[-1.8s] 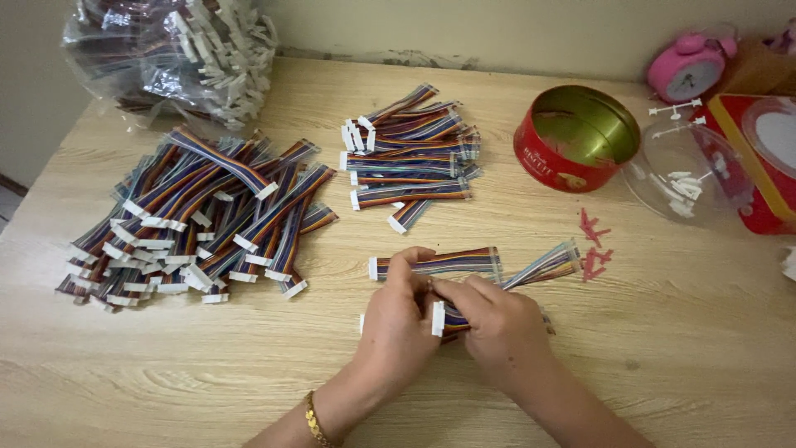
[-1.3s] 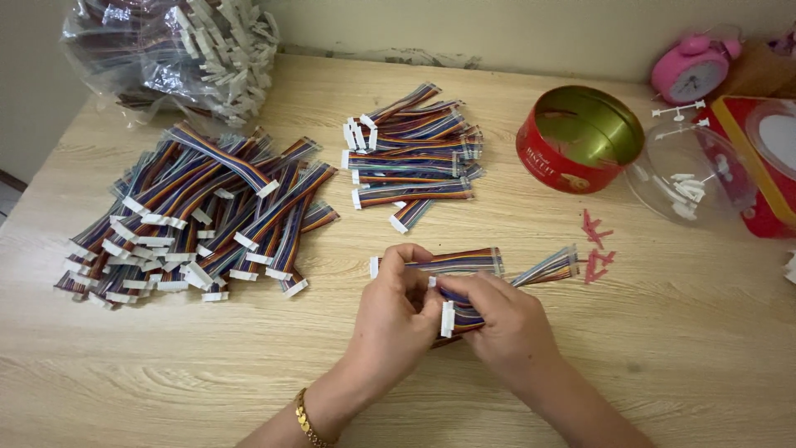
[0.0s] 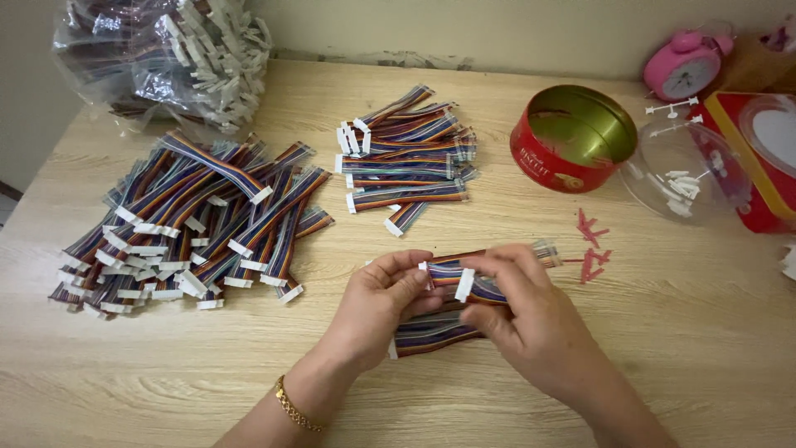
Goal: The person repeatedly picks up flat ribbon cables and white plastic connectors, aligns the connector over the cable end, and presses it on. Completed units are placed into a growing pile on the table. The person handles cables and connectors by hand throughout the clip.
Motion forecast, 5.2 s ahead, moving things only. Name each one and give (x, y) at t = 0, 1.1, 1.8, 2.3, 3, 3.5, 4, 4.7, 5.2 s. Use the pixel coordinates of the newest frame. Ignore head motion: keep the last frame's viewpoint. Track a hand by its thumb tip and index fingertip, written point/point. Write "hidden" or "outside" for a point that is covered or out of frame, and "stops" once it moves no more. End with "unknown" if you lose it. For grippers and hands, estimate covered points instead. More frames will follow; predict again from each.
rainbow ribbon cable with white connector: (498, 292) (547, 270) (597, 239) (584, 262) (551, 305) (505, 314) (507, 301) (479, 313) (466, 324)
rainbow ribbon cable with white connector: (490, 263) (499, 272) (468, 282) (455, 266) stops
rainbow ribbon cable with white connector: (407, 195) (407, 195) (407, 195) (408, 193) (480, 225) (497, 263) (489, 268) (518, 278) (508, 282)
small red plastic strip: hidden hidden hidden hidden (526, 272) (473, 290) (468, 283) hidden hidden
left hand: (422, 273)/(431, 260) (410, 278)/(420, 265) (380, 282)/(372, 261) (365, 207)/(340, 200) (382, 245)/(393, 240) (429, 265)/(435, 260) (427, 271)/(433, 266) (437, 286)/(446, 275) (431, 298)/(422, 249)
right hand: (462, 311)/(466, 265) (514, 279)/(523, 279) (582, 241)/(591, 224) (545, 259)/(537, 256) (520, 294)/(525, 256) (471, 312)/(469, 269) (466, 309)/(467, 267) (474, 321)/(449, 269) (462, 308)/(439, 273)

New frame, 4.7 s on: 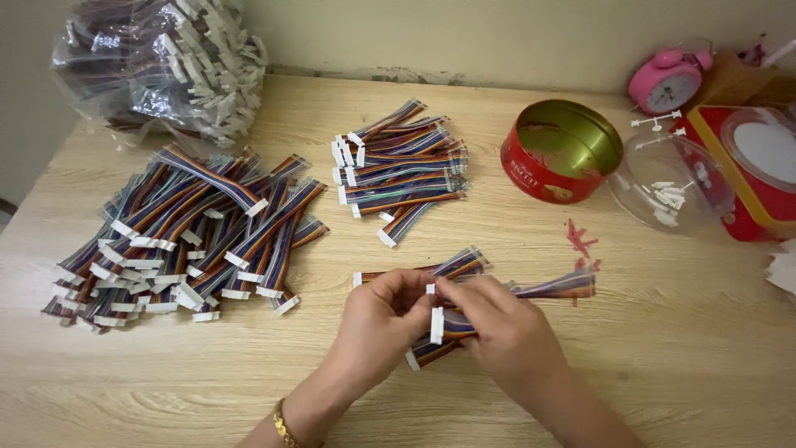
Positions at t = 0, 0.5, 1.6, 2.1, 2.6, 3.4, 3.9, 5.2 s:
rainbow ribbon cable with white connector: (473, 325) (460, 336) (469, 327) (474, 327) (475, 323) (486, 307) (512, 315) (631, 263)
rainbow ribbon cable with white connector: (512, 290) (501, 294) (489, 292) (495, 286) (493, 286) (493, 284) (488, 280) (457, 300)
small red plastic strip: hidden hidden hidden hidden hidden (434, 291) (446, 303) hidden
left hand: (431, 297)/(441, 286) (425, 310)/(416, 261) (431, 295)/(411, 261) (434, 295)/(422, 267) (429, 292)/(425, 262) (422, 283)/(427, 263) (437, 299)/(448, 289) (371, 195)/(360, 189)
right hand: (468, 333)/(443, 281) (456, 320)/(433, 284) (447, 329)/(431, 282) (463, 323)/(437, 279) (454, 322)/(442, 279) (445, 334)/(446, 263) (462, 311)/(482, 315) (605, 263)/(618, 259)

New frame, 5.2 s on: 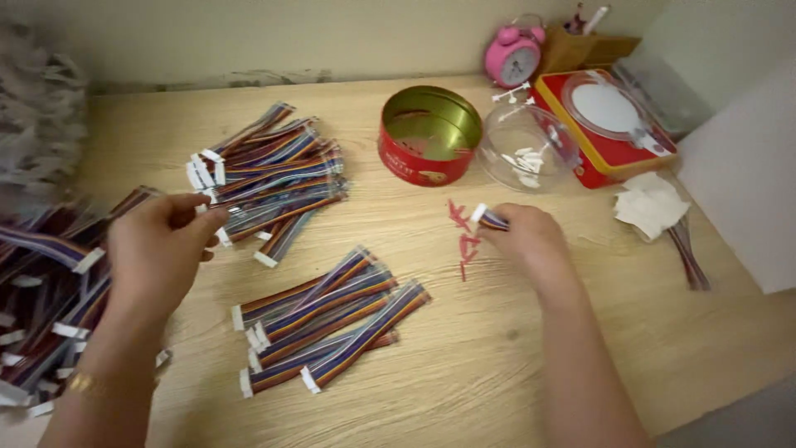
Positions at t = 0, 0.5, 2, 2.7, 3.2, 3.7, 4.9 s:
rainbow ribbon cable with white connector: (501, 223) (479, 250) (292, 311) (310, 298) (301, 317) (287, 340) (304, 322)
rainbow ribbon cable with white connector: (280, 203) (300, 256) (302, 288) (303, 272) (316, 270) (323, 292) (309, 281)
left hand: (222, 212)/(211, 207) (274, 293)/(267, 281) (260, 298)/(246, 272) (256, 304)/(255, 281) (260, 303)/(251, 283) (267, 328)/(229, 285) (249, 308)/(221, 291)
right hand: (479, 228)/(492, 221) (457, 268)/(475, 257) (281, 321)/(234, 268) (281, 324)/(257, 287) (280, 335)/(258, 297) (282, 337)/(244, 304) (303, 332)/(253, 295)

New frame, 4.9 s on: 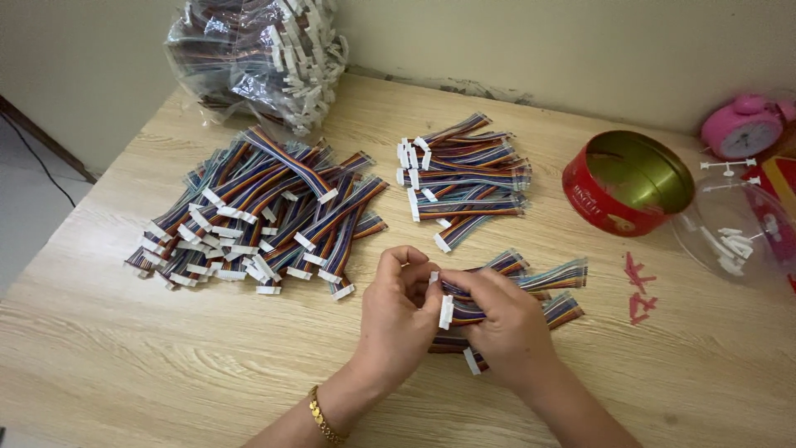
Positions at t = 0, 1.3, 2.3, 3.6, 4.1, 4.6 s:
rainbow ribbon cable with white connector: (479, 312) (526, 307) (605, 295) (609, 306) (619, 311) (636, 310)
rainbow ribbon cable with white connector: (511, 279) (508, 273) (485, 287) hidden hidden hidden
small bunch of ribbon cables: (491, 312) (491, 312) (506, 313) (253, 193) hidden hidden
left hand: (437, 282)/(422, 259) (450, 292)/(461, 280) (499, 381)/(469, 260) (244, 187)/(215, 189) (362, 222)/(364, 173) (277, 208)/(281, 213)
right hand: (470, 321)/(448, 273) (474, 300)/(489, 301) (577, 293)/(582, 293) (586, 311)/(592, 299) (593, 310)/(595, 303) (605, 304)/(607, 306)

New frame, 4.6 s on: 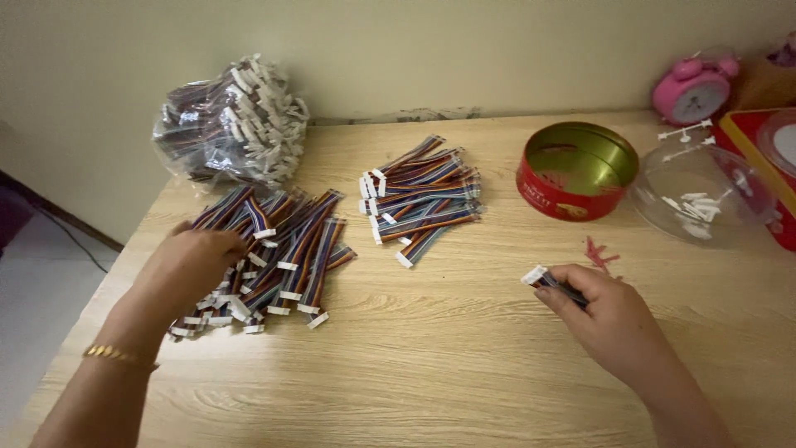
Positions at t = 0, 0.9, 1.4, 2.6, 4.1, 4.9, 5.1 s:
rainbow ribbon cable with white connector: (567, 291) (668, 262) (631, 269) (626, 280) (585, 292) (453, 329) (451, 320)
medium pile of ribbon cables: (420, 197) (412, 195) (447, 262) (443, 257) stops
small red plastic strip: hidden hidden hidden hidden (555, 253) (414, 309) (414, 311)
left hand: (233, 253)/(240, 256) (419, 173)/(395, 158) (448, 240)/(445, 207) (389, 322)/(387, 295) (371, 297)/(382, 282) (383, 303)/(391, 288) (384, 305)/(394, 289)
right hand: (535, 290)/(543, 292) (644, 267)/(662, 261) (610, 266)/(623, 263) (598, 274)/(616, 278) (557, 290)/(549, 279) (416, 331)/(412, 291) (419, 329)/(412, 296)

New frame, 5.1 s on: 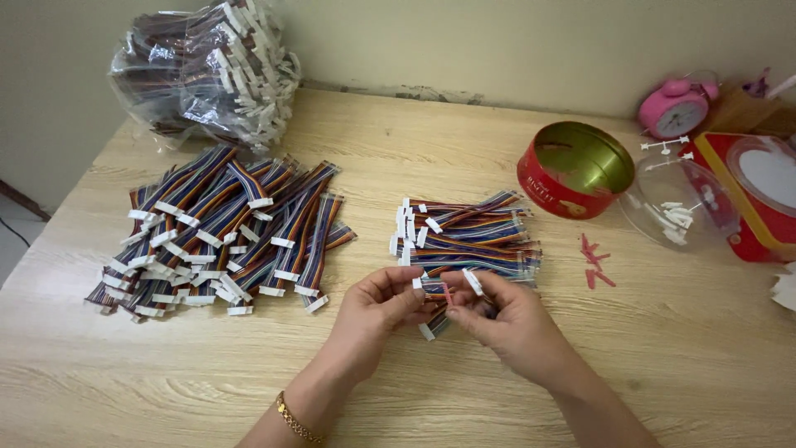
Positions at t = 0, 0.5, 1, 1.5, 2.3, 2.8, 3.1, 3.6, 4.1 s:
rainbow ribbon cable with white connector: (488, 307) (465, 303) (457, 327) (453, 327) (458, 324) (454, 316) (459, 318) (464, 314) (471, 298)
rainbow ribbon cable with white connector: (473, 286) (487, 288) (491, 285) (487, 282) (481, 281) (477, 278) (481, 277) (483, 276) (485, 283)
left hand: (417, 289)/(422, 273) (424, 294)/(427, 280) (423, 305)/(408, 268) (421, 298)/(406, 276) (422, 299)/(406, 274) (416, 291)/(401, 273) (422, 290)/(412, 272) (427, 291)/(432, 281) (421, 285)/(433, 281)
right hand: (454, 315)/(444, 282) (437, 317)/(427, 274) (456, 306)/(434, 278) (451, 311)/(429, 284) (441, 309)/(429, 282) (447, 318)/(421, 284) (449, 314)/(428, 279) (452, 318)/(431, 275) (436, 323)/(439, 263)

